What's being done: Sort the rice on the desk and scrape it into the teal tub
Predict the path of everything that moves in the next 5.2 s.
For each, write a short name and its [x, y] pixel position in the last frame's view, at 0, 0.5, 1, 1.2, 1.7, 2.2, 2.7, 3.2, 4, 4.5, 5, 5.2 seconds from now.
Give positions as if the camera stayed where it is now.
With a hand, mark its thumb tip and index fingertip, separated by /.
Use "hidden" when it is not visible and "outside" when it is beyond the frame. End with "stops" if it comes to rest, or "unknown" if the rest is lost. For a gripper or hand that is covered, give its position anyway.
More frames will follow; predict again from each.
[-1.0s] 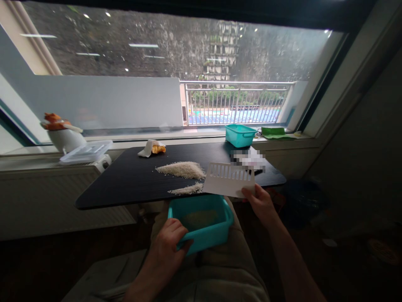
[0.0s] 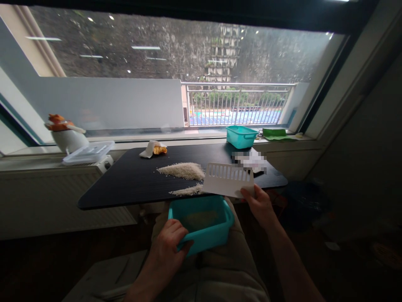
white slotted plastic scraper: [229, 180] [227, 181] [224, 178] [222, 181] [220, 178] [214, 181] [214, 179] [231, 175] [226, 180] [226, 173] [226, 181] [227, 178]
right hand: [241, 187]/[241, 186] [240, 188]/[239, 186] [237, 186]/[236, 185] [234, 187]/[234, 186] [232, 186]/[232, 185] [226, 186]/[226, 183] [225, 186]/[224, 183] [242, 183]/[242, 182] [239, 187]/[239, 185] [236, 179]/[237, 180] [239, 187]/[238, 185] [240, 187]/[239, 186]

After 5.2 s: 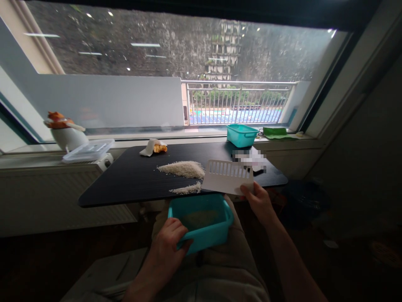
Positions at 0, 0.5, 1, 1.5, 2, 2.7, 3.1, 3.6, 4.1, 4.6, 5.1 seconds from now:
white slotted plastic scraper: [228, 177] [227, 173] [226, 179] [223, 180] [219, 179] [224, 176] [225, 176] [224, 174] [226, 176] [223, 170] [221, 174]
right hand: [240, 185]/[240, 184] [238, 180]/[239, 179] [239, 186]/[238, 184] [236, 186]/[235, 183] [233, 185]/[232, 184] [236, 183]/[235, 181] [236, 182]/[236, 180] [234, 178]/[234, 178] [238, 183]/[237, 180] [235, 177]/[234, 174] [232, 180]/[232, 178]

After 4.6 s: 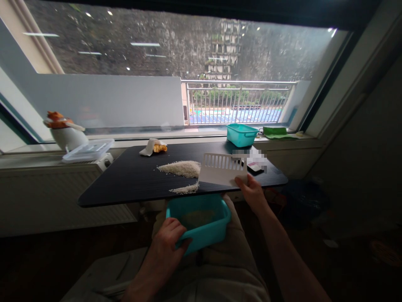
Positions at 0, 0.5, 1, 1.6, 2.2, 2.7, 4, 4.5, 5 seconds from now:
white slotted plastic scraper: [223, 169] [221, 173] [225, 178] [219, 177] [215, 179] [211, 179] [207, 179] [216, 174] [221, 175]
small pile of rice: [188, 189] [187, 189] [188, 189] [185, 190] [183, 190] [181, 191] [179, 191] [184, 189] [185, 189]
right hand: [235, 176]/[234, 174] [232, 179]/[232, 177] [238, 186]/[236, 181] [232, 184]/[230, 180] [229, 185]/[227, 180] [225, 185]/[223, 180] [220, 183]/[219, 180] [228, 182]/[227, 178] [234, 181]/[232, 178]

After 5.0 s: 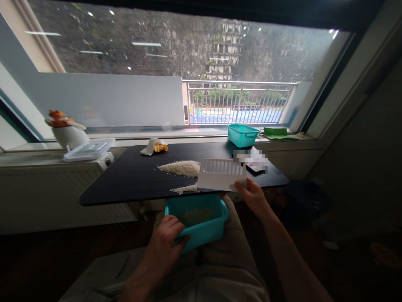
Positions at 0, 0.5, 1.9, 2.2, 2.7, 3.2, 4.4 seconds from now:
white slotted plastic scraper: [222, 174] [221, 174] [224, 178] [221, 177] [216, 181] [218, 176] [215, 174]

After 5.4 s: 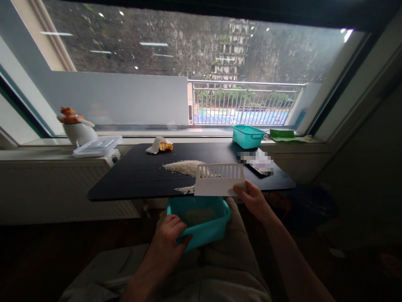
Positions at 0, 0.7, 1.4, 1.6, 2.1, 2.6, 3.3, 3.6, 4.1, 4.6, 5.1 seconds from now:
white slotted plastic scraper: [220, 180] [224, 174] [223, 176] [220, 174] [220, 178] [212, 174] [216, 178] [213, 176] [208, 178] stops
left hand: [188, 233]/[185, 241] [189, 234]/[186, 241] [190, 234]/[185, 241] [188, 234]/[185, 241] [187, 234]/[184, 241] [186, 233]/[182, 241] [184, 232]/[180, 240] [183, 232]/[179, 240] stops
right hand: [233, 185]/[231, 181] [236, 181]/[234, 178] [235, 183]/[233, 179] [231, 181]/[230, 178] [234, 186]/[232, 181] [224, 182]/[223, 178] [229, 186]/[227, 181] [226, 184]/[224, 179] [222, 184]/[220, 179] stops

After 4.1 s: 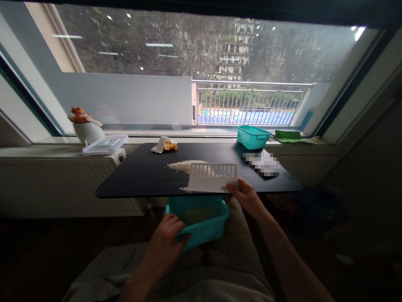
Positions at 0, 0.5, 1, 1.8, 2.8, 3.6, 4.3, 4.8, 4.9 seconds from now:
white slotted plastic scraper: [213, 178] [212, 177] [212, 175] [215, 175] [210, 179] [221, 170] [218, 178] [219, 170] [217, 171]
right hand: [227, 185]/[225, 179] [225, 184]/[223, 179] [225, 183]/[223, 178] [227, 184]/[225, 179] [223, 185]/[222, 180] [232, 178]/[232, 175] [232, 185]/[228, 180] [229, 178]/[229, 175] [227, 179]/[227, 176]

